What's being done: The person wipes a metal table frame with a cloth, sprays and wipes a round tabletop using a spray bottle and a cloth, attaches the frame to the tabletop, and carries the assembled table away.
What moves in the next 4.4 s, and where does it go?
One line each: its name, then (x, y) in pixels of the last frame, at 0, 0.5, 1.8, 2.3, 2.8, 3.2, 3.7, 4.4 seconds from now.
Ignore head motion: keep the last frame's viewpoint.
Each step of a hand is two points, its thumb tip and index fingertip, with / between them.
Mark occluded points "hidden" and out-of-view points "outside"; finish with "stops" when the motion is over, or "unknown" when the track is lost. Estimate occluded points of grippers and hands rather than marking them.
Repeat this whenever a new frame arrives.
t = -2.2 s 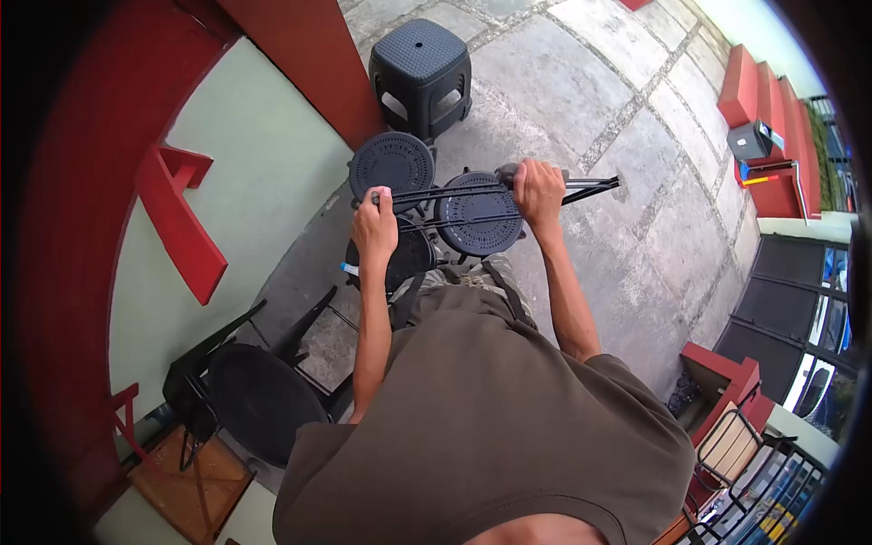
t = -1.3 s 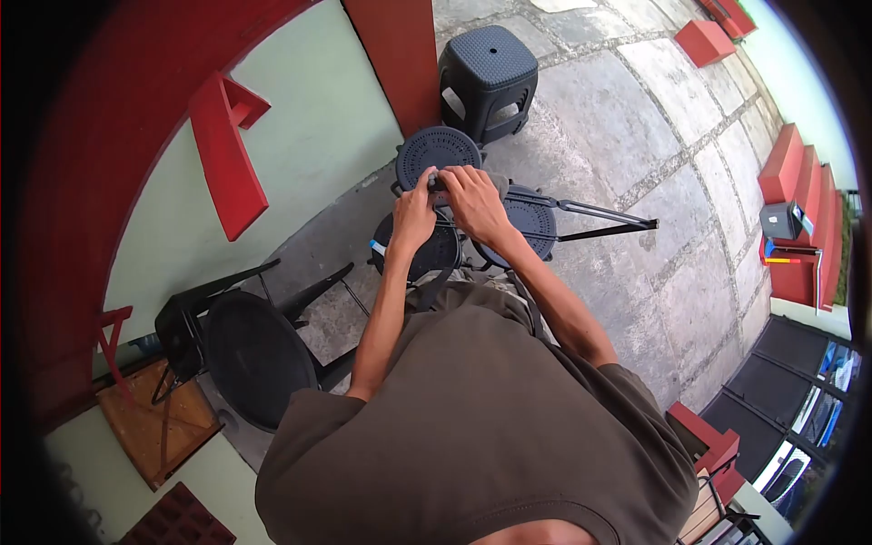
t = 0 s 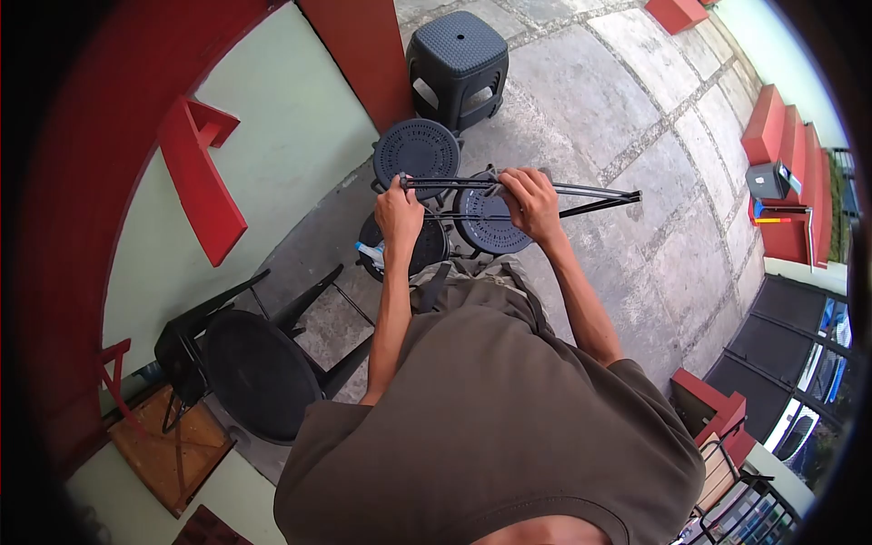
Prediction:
black folding metal table frame: (504, 200) (515, 204) (546, 213) (562, 202) (634, 211) (579, 211) (581, 206) (587, 210)
dark gray cloth: (496, 183) (588, 185) (664, 177) (633, 204) (623, 172) (539, 196) (631, 183) (551, 204)
left hand: (411, 189)/(408, 181) (410, 193)/(411, 185) (563, 208)/(544, 203) (580, 192)/(562, 183) (539, 192)/(518, 165) (470, 197)/(474, 189) (472, 191)/(474, 185) (470, 204)/(486, 204)
right hand: (506, 194)/(504, 176) (594, 182)/(599, 193) (684, 174)/(663, 176) (654, 185)/(629, 187) (606, 152)/(599, 168) (497, 196)/(508, 207) (635, 172)/(635, 183) (509, 210)/(520, 210)

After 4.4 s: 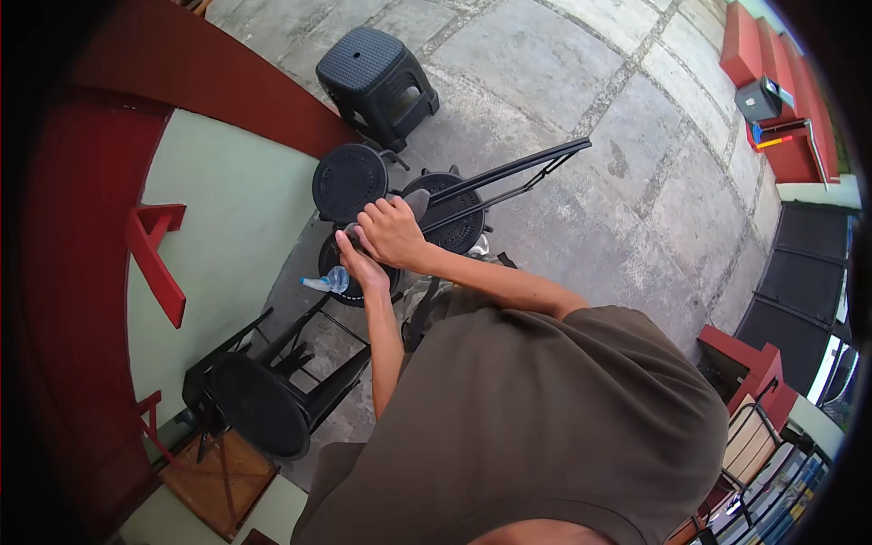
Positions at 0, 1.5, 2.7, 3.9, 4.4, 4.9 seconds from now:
black folding metal table frame: (463, 198) (456, 199) (444, 185) (443, 186) (445, 184) (449, 180)
dark gray cloth: (406, 208) (553, 143) (366, 215) (469, 167) (446, 167) (530, 146)
left hand: (334, 234)/(354, 227) (316, 225)/(341, 222) (323, 217)/(343, 210) (319, 193)/(335, 197) (319, 187)/(329, 192) (318, 184)/(323, 184)
right hand: (358, 231)/(371, 227) (570, 128)/(545, 129) (363, 199)/(385, 202) (478, 145)/(488, 154) (430, 155)/(441, 162) (539, 133)/(549, 138)

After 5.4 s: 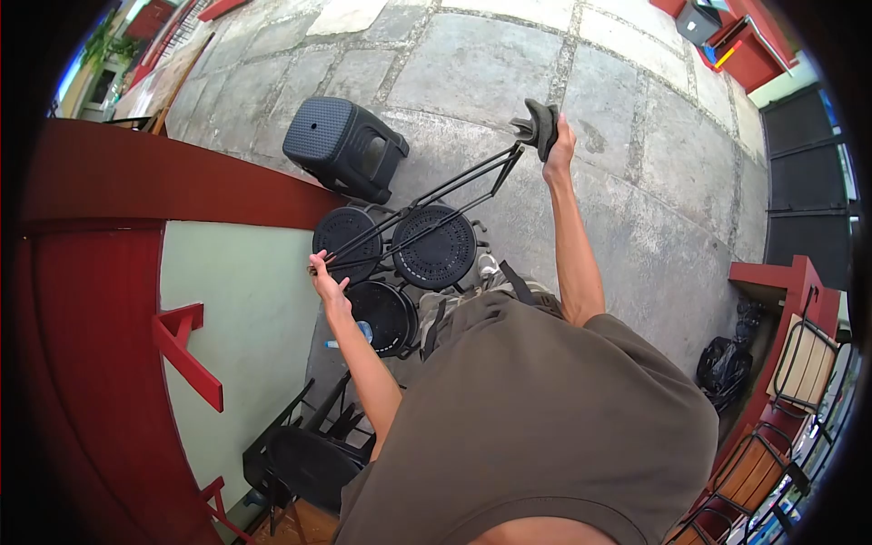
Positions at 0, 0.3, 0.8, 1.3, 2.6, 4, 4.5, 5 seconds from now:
black folding metal table frame: (418, 218) (421, 223) (371, 247) (367, 255) (365, 268) (358, 271) (367, 262) (367, 264)
dark gray cloth: (538, 128) (504, 164) (455, 159) (307, 258) (296, 278) (410, 212) (528, 215) (439, 275)
left hand: (310, 252)/(324, 251) (309, 256)/(330, 254) (267, 305)/(280, 293) (283, 309)/(291, 289) (306, 291)/(307, 291) (305, 297)/(305, 289) (306, 292)/(311, 294) (310, 300)/(310, 293)
right hand: (558, 114)/(534, 115) (518, 149)/(503, 158) (455, 132)/(456, 136) (293, 252)/(323, 249) (299, 277)/(309, 273) (426, 217)/(419, 204) (535, 200)/(533, 203) (440, 271)/(444, 268)

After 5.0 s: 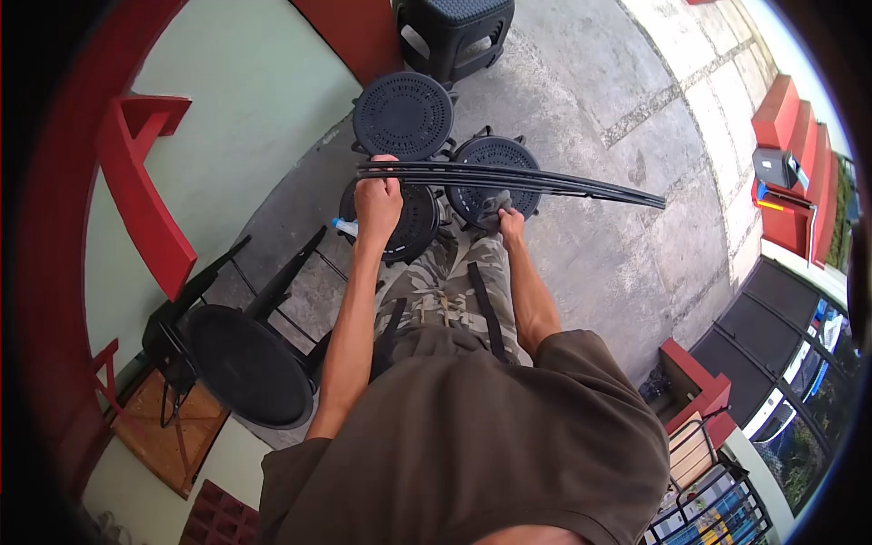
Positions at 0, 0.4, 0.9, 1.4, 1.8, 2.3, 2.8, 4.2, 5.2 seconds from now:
black folding metal table frame: (507, 180) (507, 181) (510, 174) (548, 177) (605, 308) (586, 422) (537, 494) (480, 487) (433, 445)
dark gray cloth: (493, 210) (479, 196) stops
left hand: (391, 172)/(395, 162) (394, 168)/(393, 162) (418, 185)/(406, 176) (453, 250)/(450, 237) (567, 381)/(545, 374) (548, 486)/(551, 474) (505, 532)/(514, 519) (424, 521)/(433, 514) (431, 444)/(444, 440)
right hand: (499, 208)/(500, 206) (469, 189)/(462, 176) (527, 156)/(507, 150) (583, 126)/(554, 132) (627, 173)/(599, 186) (586, 354)/(549, 358) (550, 461)/(515, 461) (507, 473)/(485, 485) (440, 432)/(427, 434)

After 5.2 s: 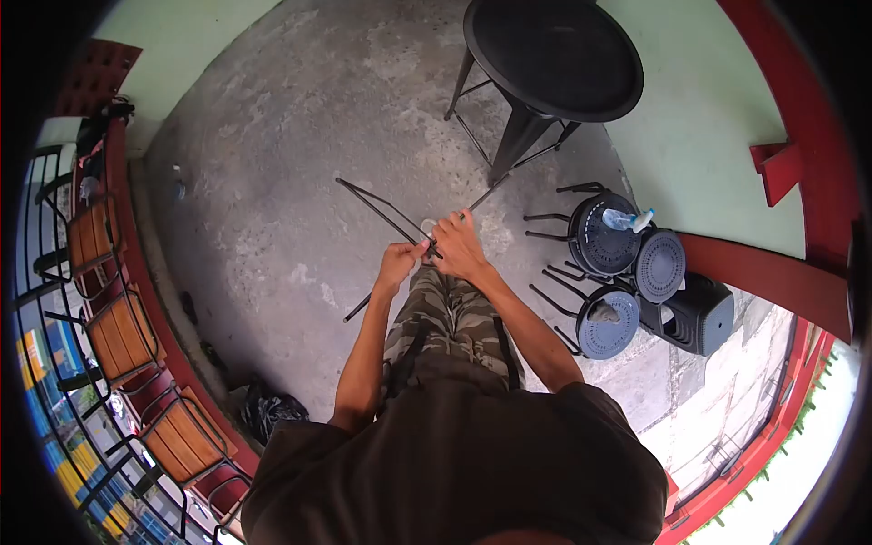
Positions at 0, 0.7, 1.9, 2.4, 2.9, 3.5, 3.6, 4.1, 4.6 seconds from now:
black folding metal table frame: (425, 245) (380, 180) (405, 138) stops
round black tabletop: (553, 52) (553, 52) (553, 53) (553, 70) (547, 76) (552, 63) stops
left hand: (428, 242)/(425, 261) (386, 190)/(388, 196) (461, 173)/(467, 168) (523, 111)/(520, 120) (501, 112)/(501, 112) (503, 68)/(497, 38) (525, 79)/(529, 55) (628, 184)/(629, 187) (626, 211)/(626, 212)
right hand: (437, 257)/(438, 237) (460, 222)/(457, 215) (590, 111)/(591, 118) (576, 133)/(579, 133) (577, 138)/(567, 138) (598, 152)/(593, 151) (605, 166)/(601, 165) (625, 230)/(625, 233) (632, 221)/(642, 224)

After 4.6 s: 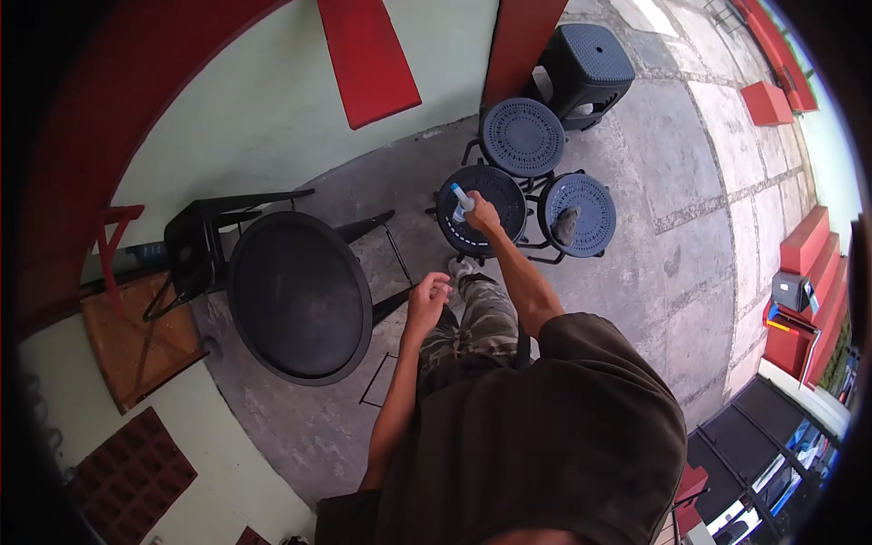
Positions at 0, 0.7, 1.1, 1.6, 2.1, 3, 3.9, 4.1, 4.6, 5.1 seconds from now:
spray bottle with blue nozzle: (463, 204) (419, 263) (349, 319) (350, 351) (370, 338) (372, 364) (340, 376) (345, 366) (349, 387) (376, 369)
left hand: (445, 286)/(447, 279) (437, 296)/(411, 270) (385, 340)/(373, 324) (379, 377)/(367, 350) (325, 368)/(324, 365) (328, 380)/(321, 383) (331, 379)/(328, 376) (331, 377)/(329, 375) (324, 383)/(330, 374) (325, 391)/(328, 385)
right hand: (463, 212)/(467, 192) (417, 282)/(421, 263) (325, 358)/(308, 334) (319, 363)/(322, 355) (337, 346)/(351, 342) (341, 375)/(349, 369) (313, 391)/(316, 385) (317, 381)/(323, 375) (329, 407)/(331, 399) (354, 390)/(359, 380)

